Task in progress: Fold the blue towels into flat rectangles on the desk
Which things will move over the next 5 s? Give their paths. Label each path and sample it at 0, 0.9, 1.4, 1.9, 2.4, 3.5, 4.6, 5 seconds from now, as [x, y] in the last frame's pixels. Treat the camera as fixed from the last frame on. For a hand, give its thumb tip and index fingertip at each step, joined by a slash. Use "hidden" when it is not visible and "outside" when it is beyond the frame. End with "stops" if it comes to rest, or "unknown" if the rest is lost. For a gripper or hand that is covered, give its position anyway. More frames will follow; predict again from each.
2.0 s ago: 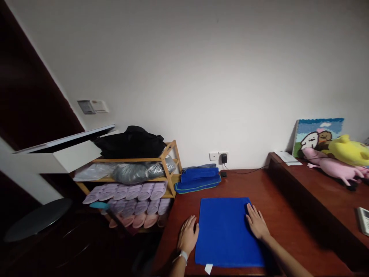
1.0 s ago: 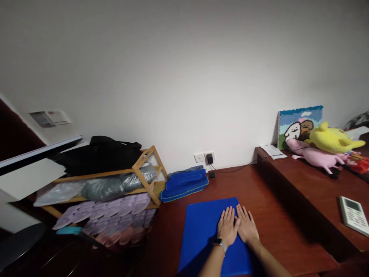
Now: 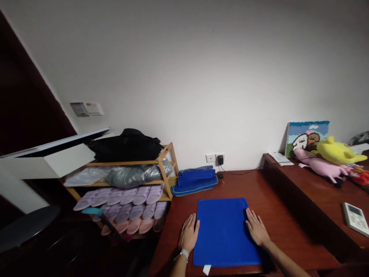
left hand: [197, 220]/[196, 213] [244, 228]/[239, 213] [200, 239]/[196, 224] [199, 236]/[197, 224] [249, 236]/[245, 220] [202, 242]/[199, 228] [208, 259]/[202, 238] [208, 258]/[202, 238]
right hand: [246, 219]/[245, 209] [247, 226]/[246, 215] [247, 226]/[246, 215] [249, 234]/[250, 222] [250, 235]/[248, 222] [252, 248]/[251, 232] [253, 247]/[252, 232] [255, 253]/[253, 237]

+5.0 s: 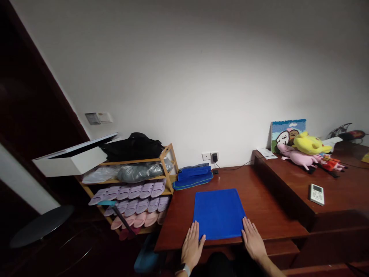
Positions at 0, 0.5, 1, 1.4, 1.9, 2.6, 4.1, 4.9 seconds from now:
left hand: [203, 236]/[199, 221] [240, 233]/[238, 216] [216, 240]/[213, 223] [201, 244]/[197, 229] [222, 232]/[219, 216] [200, 225]/[195, 215] [227, 214]/[224, 204] [198, 217]/[196, 207]
right hand: [242, 231]/[242, 220] [243, 233]/[241, 221] [243, 232]/[242, 219] [243, 233]/[243, 220] [243, 233]/[242, 220] [243, 233]/[243, 219] [237, 212]/[238, 204] [235, 203]/[236, 197]

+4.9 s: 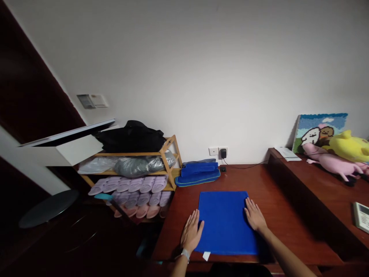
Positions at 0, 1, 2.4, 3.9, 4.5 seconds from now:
left hand: [202, 222]/[200, 210] [232, 215]/[228, 203] [208, 208]/[206, 198] [182, 226]/[183, 217] [246, 234]/[245, 219]
right hand: [246, 210]/[246, 201] [246, 209]/[246, 200] [243, 200]/[243, 193] [251, 225]/[250, 214] [251, 238]/[250, 224]

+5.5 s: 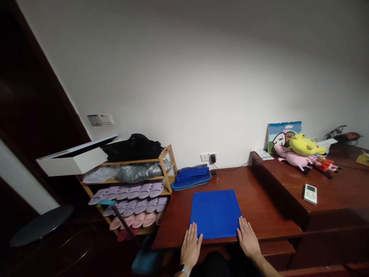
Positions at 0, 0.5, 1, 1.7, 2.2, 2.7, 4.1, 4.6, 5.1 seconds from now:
left hand: [200, 235]/[196, 223] [237, 230]/[236, 216] [199, 234]/[196, 222] [195, 236]/[192, 222] [234, 215]/[232, 205] [198, 219]/[193, 210] [218, 207]/[214, 200] [195, 212]/[193, 204] [195, 212]/[193, 203]
right hand: [237, 229]/[238, 219] [237, 231]/[237, 220] [238, 230]/[238, 219] [234, 216]/[235, 208] [235, 217]/[235, 208] [235, 217]/[236, 208] [232, 206]/[233, 199] [232, 206]/[234, 200] [230, 197]/[231, 191]

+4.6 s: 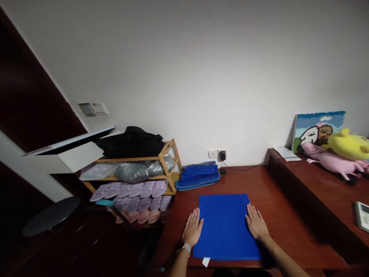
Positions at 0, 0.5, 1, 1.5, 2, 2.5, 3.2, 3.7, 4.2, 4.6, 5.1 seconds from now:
blue towel with white tag: [226, 225] [226, 225] [226, 225] [226, 225] [226, 225] [226, 225] [225, 224] [242, 209] [253, 188] [254, 180] [255, 181]
left hand: [202, 219]/[200, 208] [202, 220]/[200, 208] [212, 212]/[211, 200] [237, 205]/[233, 195] [203, 205]/[199, 198] [185, 214]/[183, 206] stops
right hand: [247, 215]/[247, 206] [243, 203]/[244, 195] [243, 202]/[244, 194] [244, 203]/[244, 195] [244, 203]/[244, 195] [244, 203]/[245, 195] [217, 241]/[221, 224] [237, 222]/[239, 209] [249, 196]/[250, 188] [251, 188]/[251, 181] [232, 182]/[230, 180]

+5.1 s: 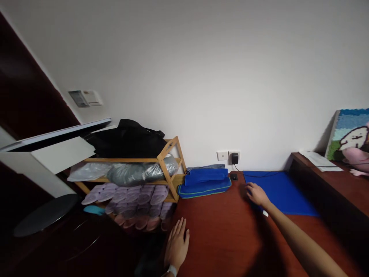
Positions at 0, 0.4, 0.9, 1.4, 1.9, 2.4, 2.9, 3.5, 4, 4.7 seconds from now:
blue towel with white tag: [205, 186] [203, 187] [221, 195] [232, 254] [231, 256] outside outside outside outside outside
left hand: [187, 230]/[186, 218] [186, 232]/[186, 219] [186, 231]/[186, 219] [187, 231]/[190, 222] outside outside outside outside outside outside
right hand: [248, 191]/[244, 188] [222, 180]/[219, 173] [237, 195]/[235, 187] outside outside outside outside outside outside outside

